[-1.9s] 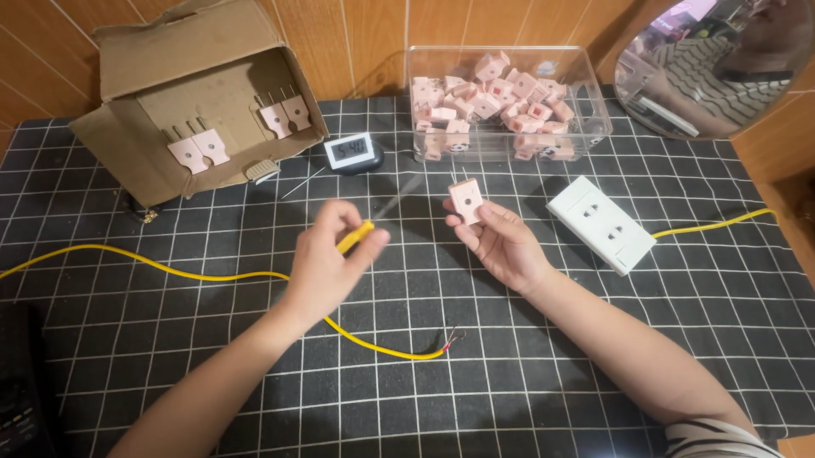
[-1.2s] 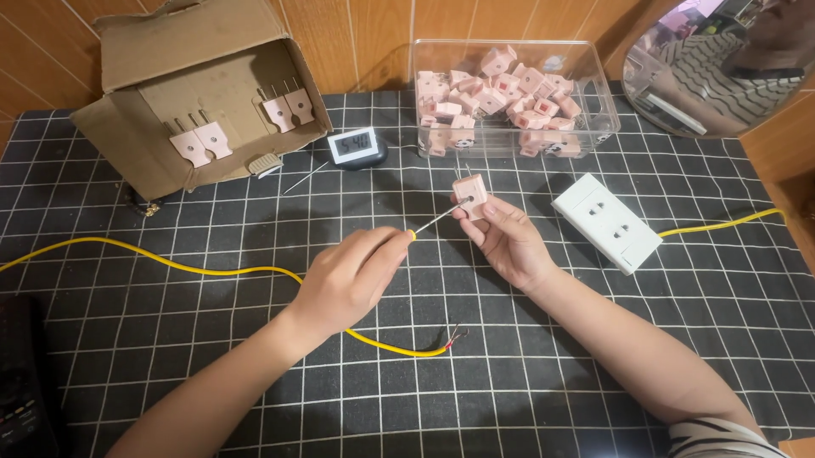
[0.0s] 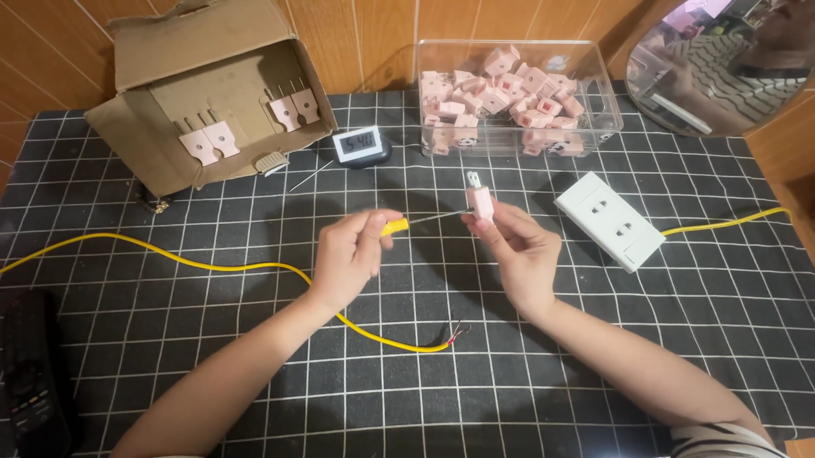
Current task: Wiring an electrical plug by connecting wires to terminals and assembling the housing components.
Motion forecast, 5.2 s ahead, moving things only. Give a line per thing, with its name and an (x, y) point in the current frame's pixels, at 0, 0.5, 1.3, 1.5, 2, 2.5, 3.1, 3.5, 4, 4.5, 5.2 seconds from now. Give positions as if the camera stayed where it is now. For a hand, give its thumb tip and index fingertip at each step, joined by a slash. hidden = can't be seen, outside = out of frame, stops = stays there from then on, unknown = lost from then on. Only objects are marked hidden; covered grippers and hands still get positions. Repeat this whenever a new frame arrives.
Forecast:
yellow-handled screwdriver: (404, 224) (405, 228) (401, 228) (403, 224) (397, 230) (402, 229) (400, 232) (400, 229) (402, 228) (401, 230) (383, 214)
pink plug housing front half: (480, 204) (477, 201) (472, 205) (472, 205) (465, 211) stops
left hand: (378, 219)/(395, 215) (382, 221)/(401, 223) (383, 220)/(395, 217) (395, 223)/(400, 209) (377, 218)/(390, 221) (395, 237)/(400, 210) (387, 223)/(393, 224) (400, 236)/(397, 213) (394, 233)/(396, 215) (383, 220)/(396, 224) (368, 212)/(375, 207)
right hand: (471, 221)/(481, 197) (468, 219)/(479, 193) (465, 224)/(475, 197) (467, 224)/(476, 200) (459, 227)/(467, 203) (463, 225)/(470, 204) (460, 226)/(467, 203) stops

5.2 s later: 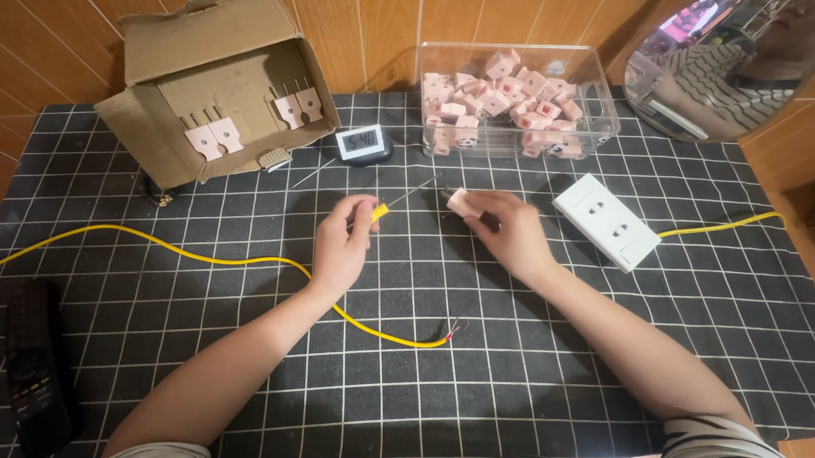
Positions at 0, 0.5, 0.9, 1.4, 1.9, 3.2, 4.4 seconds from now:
yellow-handled screwdriver: (385, 209) (387, 213) (390, 214) (406, 261) (416, 275) stops
pink plug housing front half: (462, 204) (465, 204) (466, 208) (429, 243) (426, 250) (443, 234) (506, 186)
pink plug housing back half: hidden hidden hidden hidden (411, 249) (436, 197) (431, 195)
left hand: (369, 206)/(376, 202) (374, 208)/(383, 206) (375, 207)/(385, 207) (429, 269)/(417, 218) (417, 277)/(415, 233) (421, 272)/(420, 230) (419, 267)/(419, 232)
right hand: (464, 218)/(465, 197) (480, 198)/(467, 198) (480, 205)/(476, 198) (436, 258)/(425, 247) (427, 267)/(417, 248) (450, 236)/(448, 222) (441, 243)/(434, 201)

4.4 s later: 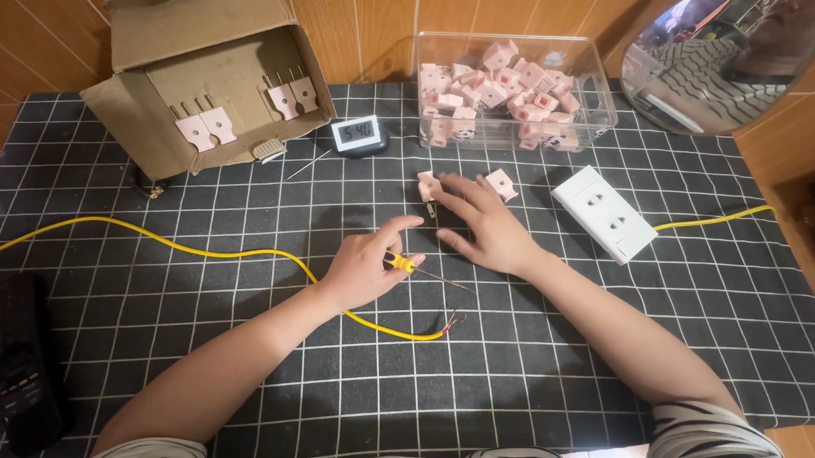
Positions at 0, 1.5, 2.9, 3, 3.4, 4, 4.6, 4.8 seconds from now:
yellow-handled screwdriver: (411, 266) (408, 262) (406, 259) (406, 259) (406, 258) (406, 257) (402, 215) (402, 213)
pink plug housing back half: (429, 187) (488, 198) stops
metal plug prong: (432, 210) (432, 210) hidden hidden (440, 249) (441, 252) (451, 225) (461, 213)
left hand: (416, 259)/(417, 224) (413, 251)/(414, 225) (412, 252)/(414, 226) (412, 252)/(413, 226) (412, 250)/(413, 226) (411, 249)/(412, 226) (400, 224)/(398, 207) (397, 226)/(403, 207)
right hand: (439, 236)/(432, 193) (494, 195)/(490, 170) (455, 256)/(447, 243) (452, 254)/(446, 243) (443, 254)/(436, 248) (442, 251)/(432, 251) (451, 225)/(443, 220) (463, 213)/(455, 206)

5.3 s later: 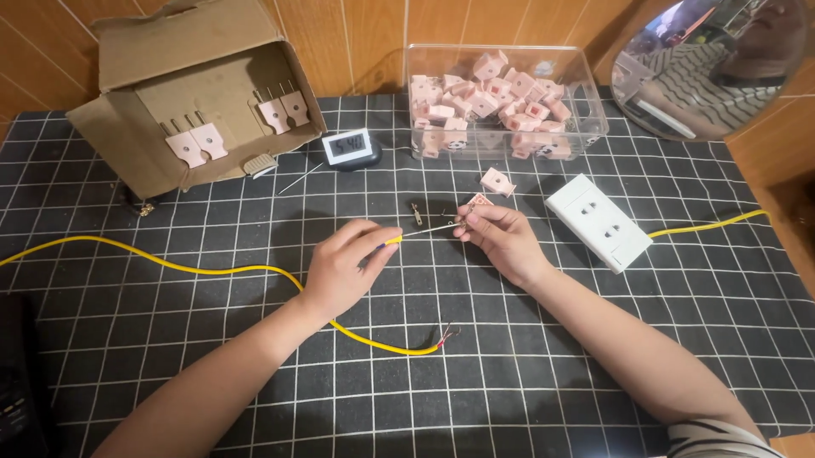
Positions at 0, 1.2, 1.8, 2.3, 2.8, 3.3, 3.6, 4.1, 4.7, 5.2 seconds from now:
yellow-handled screwdriver: (400, 238) (397, 237) (400, 235) (380, 215) (389, 224) stops
metal plug prong: (461, 221) (463, 226) (466, 223) (464, 226) hidden hidden hidden (447, 251) stops
metal plug prong: (416, 214) (416, 214) (416, 214) (416, 214) (416, 214) (410, 218) (430, 254) (435, 268) (441, 287) (458, 228)
left hand: (394, 245)/(399, 233) (383, 233)/(391, 225) (393, 240)/(398, 221) (379, 223)/(379, 212) (387, 227)/(385, 220) stops
right hand: (469, 216)/(459, 209) (468, 220)/(461, 214) (473, 216)/(465, 211) (468, 217)/(461, 213) (417, 288)/(413, 230) (422, 278)/(416, 229) (438, 259)/(433, 254) (445, 292)/(441, 287) (448, 291)/(436, 289) (463, 234)/(460, 231)

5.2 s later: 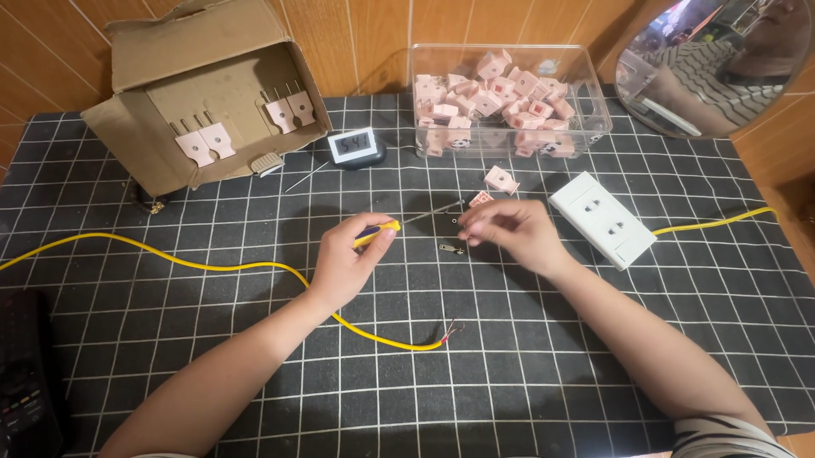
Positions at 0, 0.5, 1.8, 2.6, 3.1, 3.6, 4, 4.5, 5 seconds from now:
yellow-handled screwdriver: (396, 225) (403, 232) (403, 235) (399, 238) (404, 233) (371, 207) (371, 220) stops
metal plug prong: (462, 225) (469, 219) (470, 222) (467, 227) (470, 222) (476, 212) (476, 210) (472, 215) (466, 230)
left hand: (393, 230)/(394, 219) (400, 242)/(404, 225) (392, 231)/(400, 226) (387, 227)/(392, 233) (404, 239)/(402, 221) (367, 211)/(363, 195) (401, 329)/(395, 315) (423, 305)/(425, 303) (420, 267)/(433, 260)
right hand: (467, 231)/(464, 228) (483, 212)/(475, 206) (475, 218)/(469, 214) (471, 223)/(466, 218) (475, 218)/(470, 214) (481, 202)/(476, 197) (483, 202)/(479, 197) (480, 206)/(474, 202) (471, 226)/(463, 221)

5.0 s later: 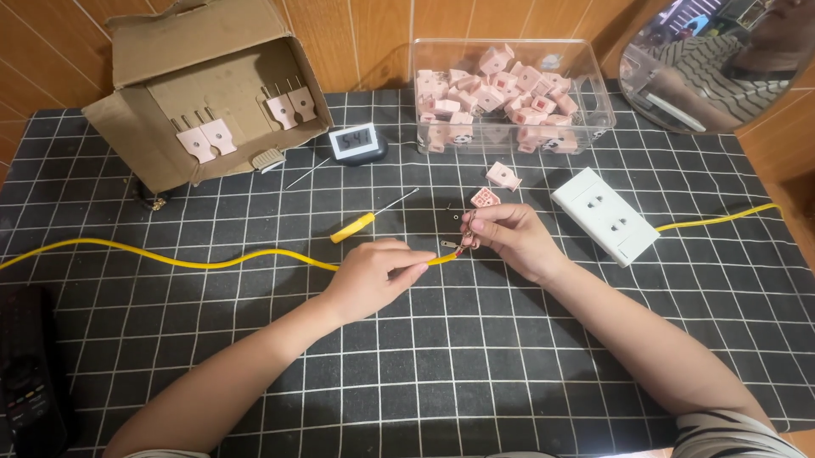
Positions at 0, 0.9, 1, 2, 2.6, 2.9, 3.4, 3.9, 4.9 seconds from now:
yellow-handled screwdriver: (371, 218) (371, 218) (371, 218) (377, 214) (391, 232) (392, 238) (391, 240) (391, 240) (405, 231)
left hand: (420, 264)/(434, 257) (412, 256)/(421, 249) (413, 260)/(422, 251) (369, 223)/(380, 206) (392, 235)/(394, 228) (397, 234)/(396, 236) (397, 233)/(391, 238) (396, 233)/(393, 239) (400, 237)/(407, 224)
right hand: (473, 223)/(464, 217) (466, 238)/(458, 232) (467, 240)/(459, 235) (471, 214)/(466, 210) (470, 214)/(466, 211) (468, 219)/(465, 216) (466, 222)/(464, 218) (466, 222)/(462, 219) (469, 219)/(469, 216)

